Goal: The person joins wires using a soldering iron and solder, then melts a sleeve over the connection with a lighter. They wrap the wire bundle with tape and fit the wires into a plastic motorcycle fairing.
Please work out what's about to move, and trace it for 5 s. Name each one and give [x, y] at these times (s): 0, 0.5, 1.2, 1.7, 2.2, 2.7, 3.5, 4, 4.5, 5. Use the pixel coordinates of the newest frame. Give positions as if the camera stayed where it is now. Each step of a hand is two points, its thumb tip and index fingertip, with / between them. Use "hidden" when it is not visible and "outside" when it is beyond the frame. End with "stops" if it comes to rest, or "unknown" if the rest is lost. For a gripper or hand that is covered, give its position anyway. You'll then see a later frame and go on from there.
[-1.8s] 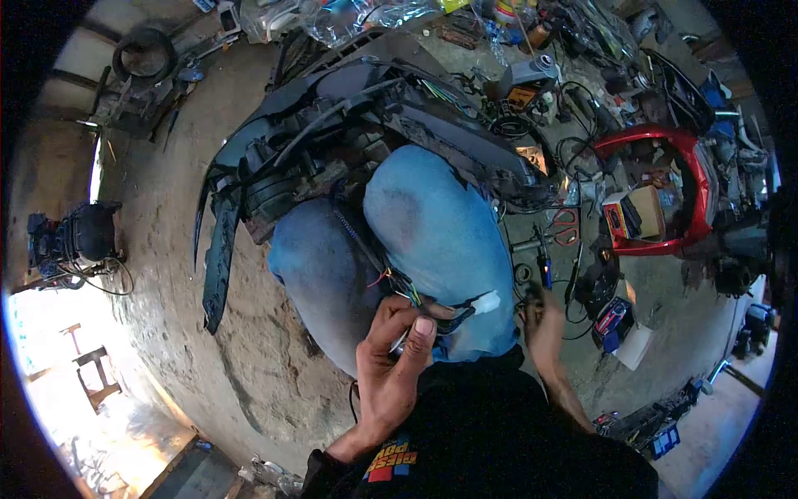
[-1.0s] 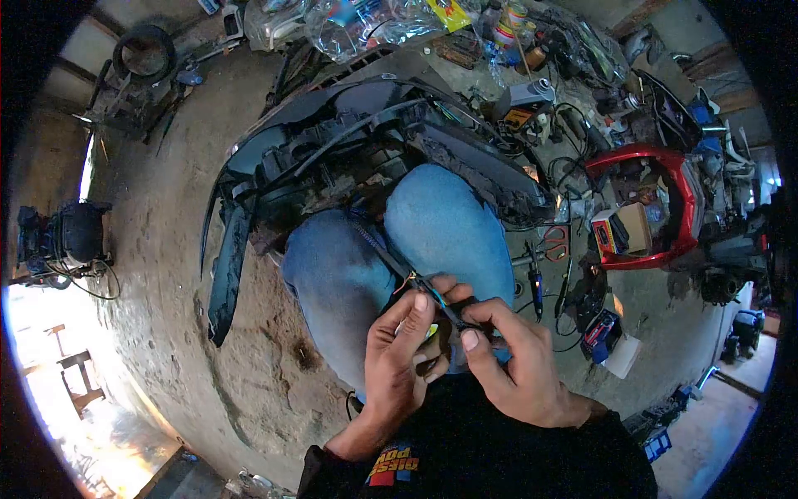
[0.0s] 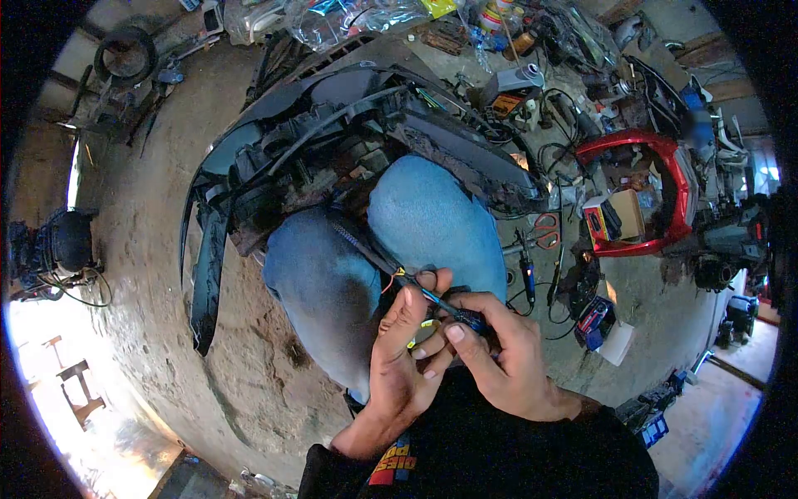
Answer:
roll of black electrical tape: [424, 334] [428, 329] [417, 345] [412, 341] [393, 340] [385, 333] [405, 328] [418, 324] stops
left hand: [400, 292]/[428, 281] [401, 292]/[429, 289] [432, 316]/[455, 322] [429, 316]/[447, 314] [422, 307]/[444, 300] [402, 292]/[423, 280] [403, 282]/[431, 277] [399, 280]/[425, 260] [397, 286]/[421, 274] [380, 289]/[410, 270]
right hand: [452, 333]/[454, 302] [467, 353]/[473, 331] [467, 363]/[468, 347] [460, 358]/[461, 358] [456, 331]/[466, 301] [456, 318]/[447, 308] [439, 311]/[433, 295] [462, 314]/[454, 302] [444, 310]/[437, 296] [479, 306]/[451, 302]

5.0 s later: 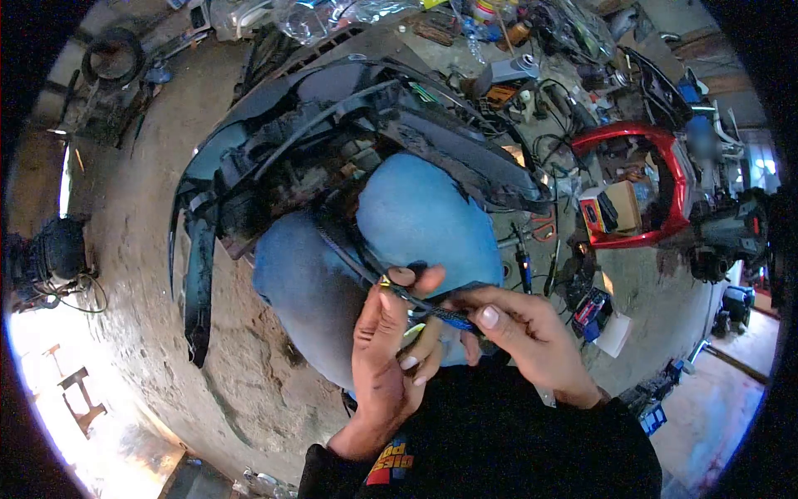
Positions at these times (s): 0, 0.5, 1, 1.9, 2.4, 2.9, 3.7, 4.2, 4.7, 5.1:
black plastic motorcycle fairing: [324, 119] [324, 119] [324, 119] [324, 119] [324, 119] [324, 119] [284, 138] [269, 138] [276, 113] [275, 94]
sleeved wire bundle: [394, 288] [408, 285] [400, 294] [358, 320] [333, 324] [319, 330] [287, 364] [218, 362] [214, 289] [196, 217]
roll of black electrical tape: [413, 333] hidden hidden hidden hidden hidden [225, 433] [185, 427] [158, 372] [129, 325]
left hand: [376, 297]/[406, 275] [417, 307]/[440, 304] [408, 311]/[429, 302] [354, 339]/[394, 336] [326, 335]/[366, 332] [300, 343]/[336, 341] [264, 417]/[255, 405] [208, 402]/[182, 368] [172, 349]/[170, 318] [147, 302]/[160, 276]
right hand: [480, 312]/[450, 307] [488, 352]/[474, 352] [468, 369]/[464, 354] [411, 332]/[390, 309] [420, 295]/[398, 274] [378, 279]/[337, 269] [521, 257]/[508, 134] [475, 202]/[440, 88] [458, 121]/[427, 44] [438, 100]/[406, 22]

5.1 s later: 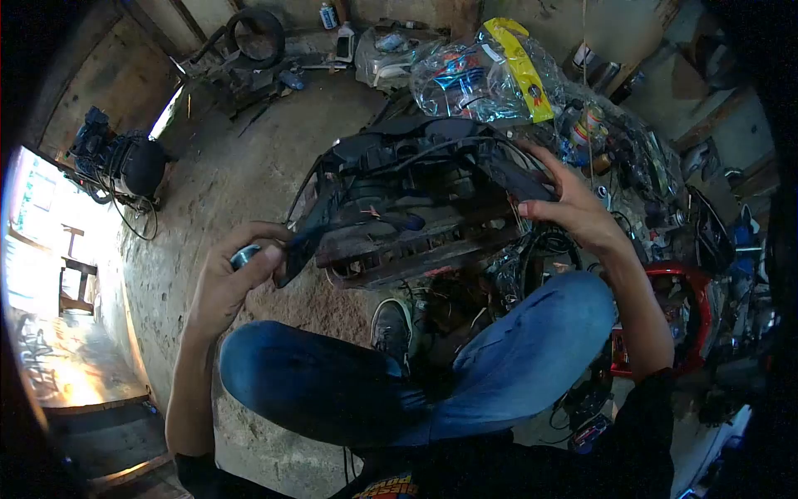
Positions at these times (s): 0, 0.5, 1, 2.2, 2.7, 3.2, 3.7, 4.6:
sleeved wire bundle: [364, 218] [425, 253] [437, 237] [437, 237] [437, 237] [437, 237] [437, 237] hidden
roll of black electrical tape: [244, 257] [328, 353] hidden hidden hidden hidden [395, 329] hidden
left hand: [278, 251]/[288, 241] [347, 337]/[347, 321] [382, 290]/[385, 284] [338, 308]/[318, 280] [347, 301]/[337, 279] [353, 286]/[327, 274] [383, 317]/[391, 316] [413, 233]/[397, 220]
right hand: [526, 213]/[521, 148] [512, 243]/[528, 163] [517, 226]/[525, 155] [501, 241]/[511, 157] [500, 224]/[504, 150] [505, 218]/[505, 147] [592, 165]/[589, 147] [501, 379]/[500, 374]

